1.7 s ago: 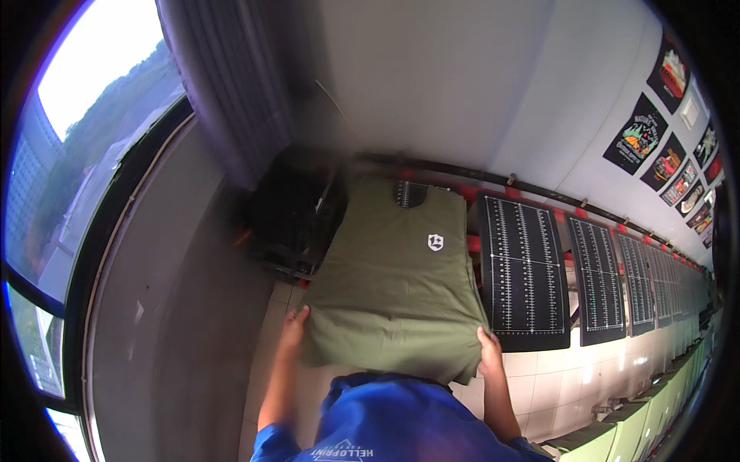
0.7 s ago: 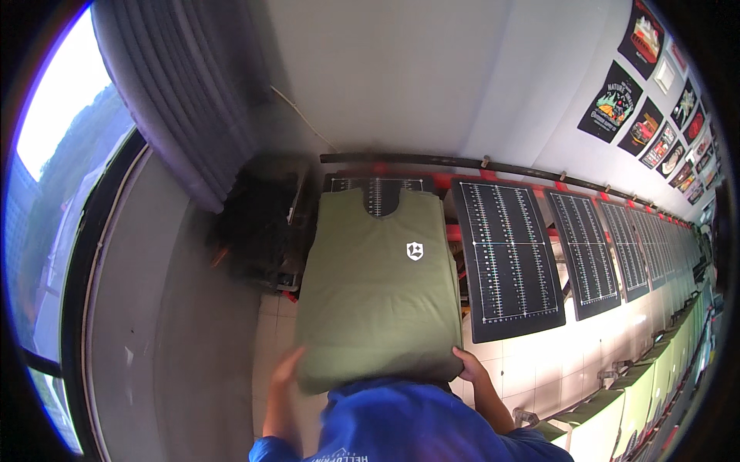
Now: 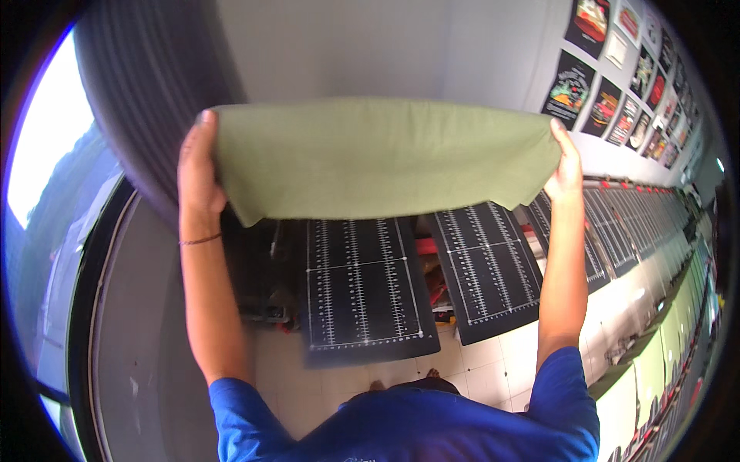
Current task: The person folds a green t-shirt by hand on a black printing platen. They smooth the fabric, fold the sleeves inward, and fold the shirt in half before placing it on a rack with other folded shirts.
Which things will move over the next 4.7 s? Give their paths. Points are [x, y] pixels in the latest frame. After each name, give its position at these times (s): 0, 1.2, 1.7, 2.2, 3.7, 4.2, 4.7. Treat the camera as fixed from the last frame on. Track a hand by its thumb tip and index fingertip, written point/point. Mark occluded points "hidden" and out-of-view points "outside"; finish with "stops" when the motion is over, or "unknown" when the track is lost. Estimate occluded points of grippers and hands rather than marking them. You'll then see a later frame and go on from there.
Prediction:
green t-shirt stack: [376, 159] [567, 238] [522, 268] [516, 268] [538, 251] [539, 246] [542, 245]
left hand: [209, 115]/[228, 118] [531, 253]/[524, 255] [486, 332]/[484, 339] [490, 278]/[476, 281] [476, 253]/[468, 254] [474, 250]/[468, 253] [464, 248]/[458, 250]
right hand: [554, 123]/[535, 120] [615, 231]/[606, 236] [586, 284]/[580, 288] [582, 305]/[583, 308] [555, 364]/[559, 364] [551, 371]/[554, 367] [553, 371]/[556, 371]

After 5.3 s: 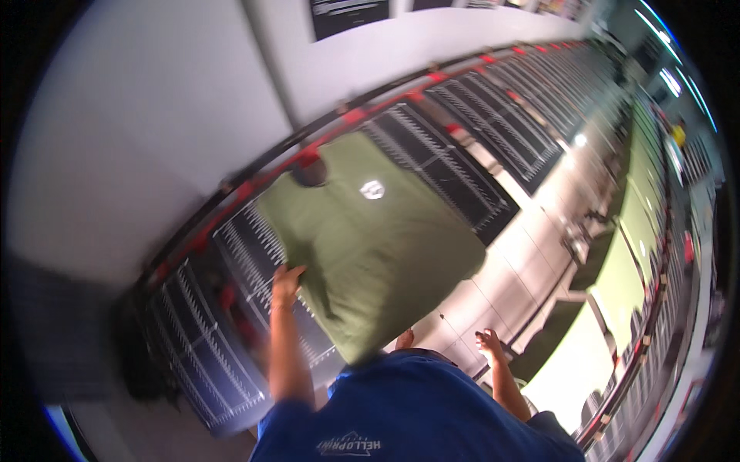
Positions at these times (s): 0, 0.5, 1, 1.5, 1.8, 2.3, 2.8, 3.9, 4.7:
left hand: [301, 266]/[301, 264] [410, 259]/[406, 252] outside outside outside unknown
right hand: [475, 334]/[481, 329] [473, 394]/[483, 392] outside outside outside unknown

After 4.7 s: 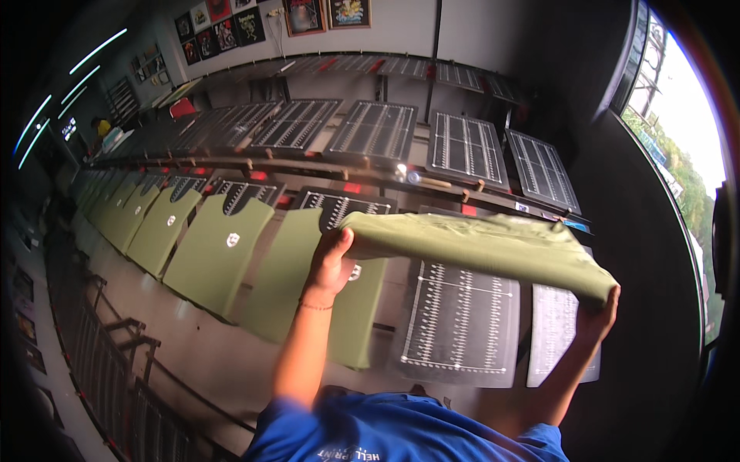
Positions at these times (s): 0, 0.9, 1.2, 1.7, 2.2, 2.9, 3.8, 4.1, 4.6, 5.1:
green t-shirt with white logo: [474, 248] [316, 198] [322, 277] [328, 293] [332, 290] [223, 214] [204, 237] [229, 260] [240, 262] [213, 226]
left hand: [340, 235]/[364, 224] [192, 170]/[203, 162] [228, 272]/[235, 268] [243, 328]/[247, 329] [250, 331]/[256, 329] [124, 180]/[132, 174] [141, 218]/[148, 214] [172, 282]/[177, 279] [178, 280]/[188, 281] [151, 221]/[159, 219]
right hand: [614, 292]/[602, 276] [429, 193]/[421, 186] [398, 313]/[397, 312] [382, 370]/[381, 367] [375, 367]/[376, 371] [308, 229]/[320, 207] [222, 247]/[234, 248] [245, 317]/[247, 316] [263, 328]/[270, 330] [249, 239]/[248, 238]

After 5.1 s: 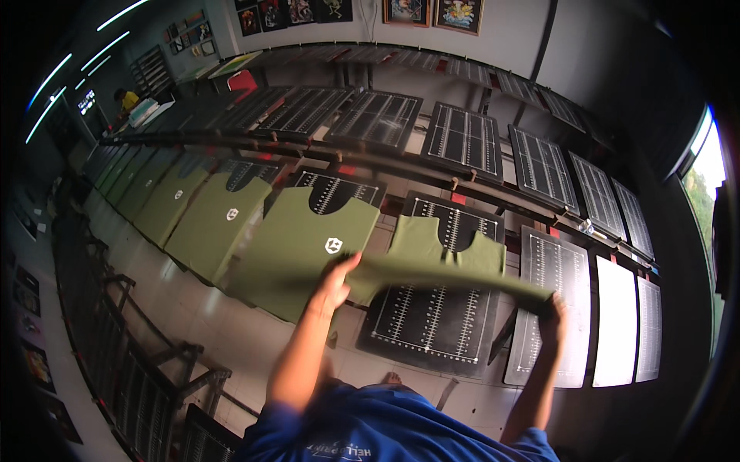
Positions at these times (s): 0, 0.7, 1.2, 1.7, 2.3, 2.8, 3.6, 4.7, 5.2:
green t-shirt with white logo: [445, 268] [279, 218] [263, 207] [307, 264] [314, 263] [257, 181] [167, 157] [229, 226] [201, 199]
left hand: [357, 259]/[362, 254] [219, 155]/[227, 154] [203, 173]/[211, 171] [231, 291]/[237, 289] [242, 294]/[249, 297] [190, 171]/[200, 167] [143, 132]/[150, 130] [185, 243]/[193, 246] [165, 198]/[174, 197]
right hand: [556, 302]/[547, 299] [440, 201]/[442, 200] [403, 216]/[400, 221] [357, 342]/[356, 340] [352, 344]/[352, 345] [408, 218]/[410, 215] [220, 129]/[225, 131] [249, 277]/[258, 280] [251, 235]/[255, 233]

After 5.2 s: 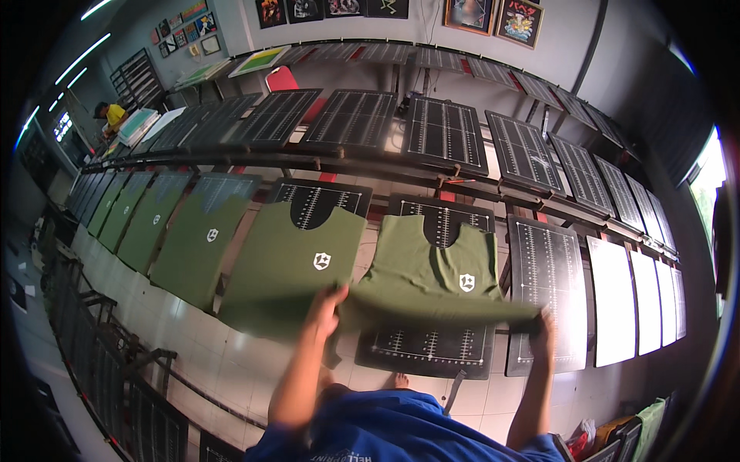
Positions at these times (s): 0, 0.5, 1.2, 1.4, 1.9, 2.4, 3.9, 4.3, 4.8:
green t-shirt with white logo: [434, 283] [266, 258] [230, 234] [269, 277] [299, 288] [293, 290] [149, 233] [197, 254] [211, 249]
left hand: [342, 291]/[346, 281] [163, 185]/[176, 173] [163, 189]/[176, 186] [201, 265]/[211, 262] [227, 322]/[231, 318] [223, 316]/[235, 317] [119, 216]/[126, 214] [154, 281]/[159, 281] [169, 275]/[178, 278]
right hand: [545, 317]/[535, 312] [539, 282]/[552, 264] [401, 230]/[402, 234] [370, 316]/[369, 314] [361, 364]/[365, 363] [357, 362]/[359, 360] [199, 242]/[217, 245] [228, 318]/[231, 316] [236, 305]/[247, 306]

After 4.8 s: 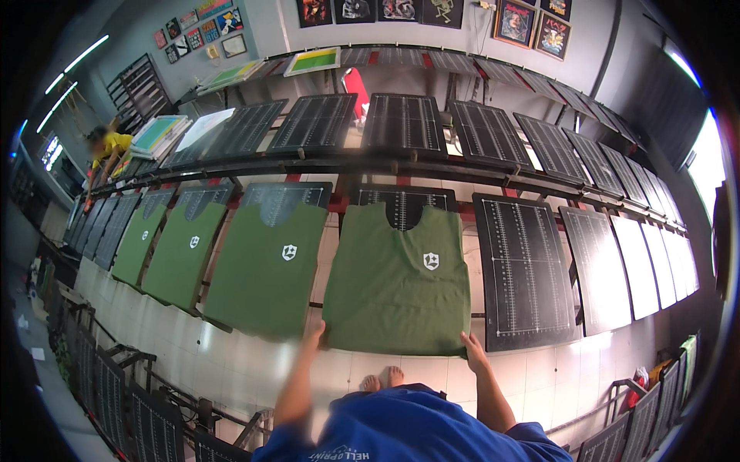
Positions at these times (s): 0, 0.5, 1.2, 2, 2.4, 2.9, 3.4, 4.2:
green t-shirt with white logo: [397, 283] [395, 225] [221, 236] [263, 277] [275, 282] [271, 282] [159, 194] [125, 193]
left hand: [322, 327]/[326, 328] [278, 237]/[288, 231] [164, 192]/[173, 193] [207, 306]/[214, 306] [212, 318]/[218, 317] [212, 316]/[221, 317] [123, 197]/[129, 191] [100, 183]/[107, 179]
right hand: [463, 337]/[460, 336] [524, 234]/[521, 229] [334, 188]/[341, 186] [324, 328]/[324, 326] [333, 352]/[336, 351] [330, 341]/[334, 341] [246, 168]/[257, 158] [156, 159]/[166, 160]

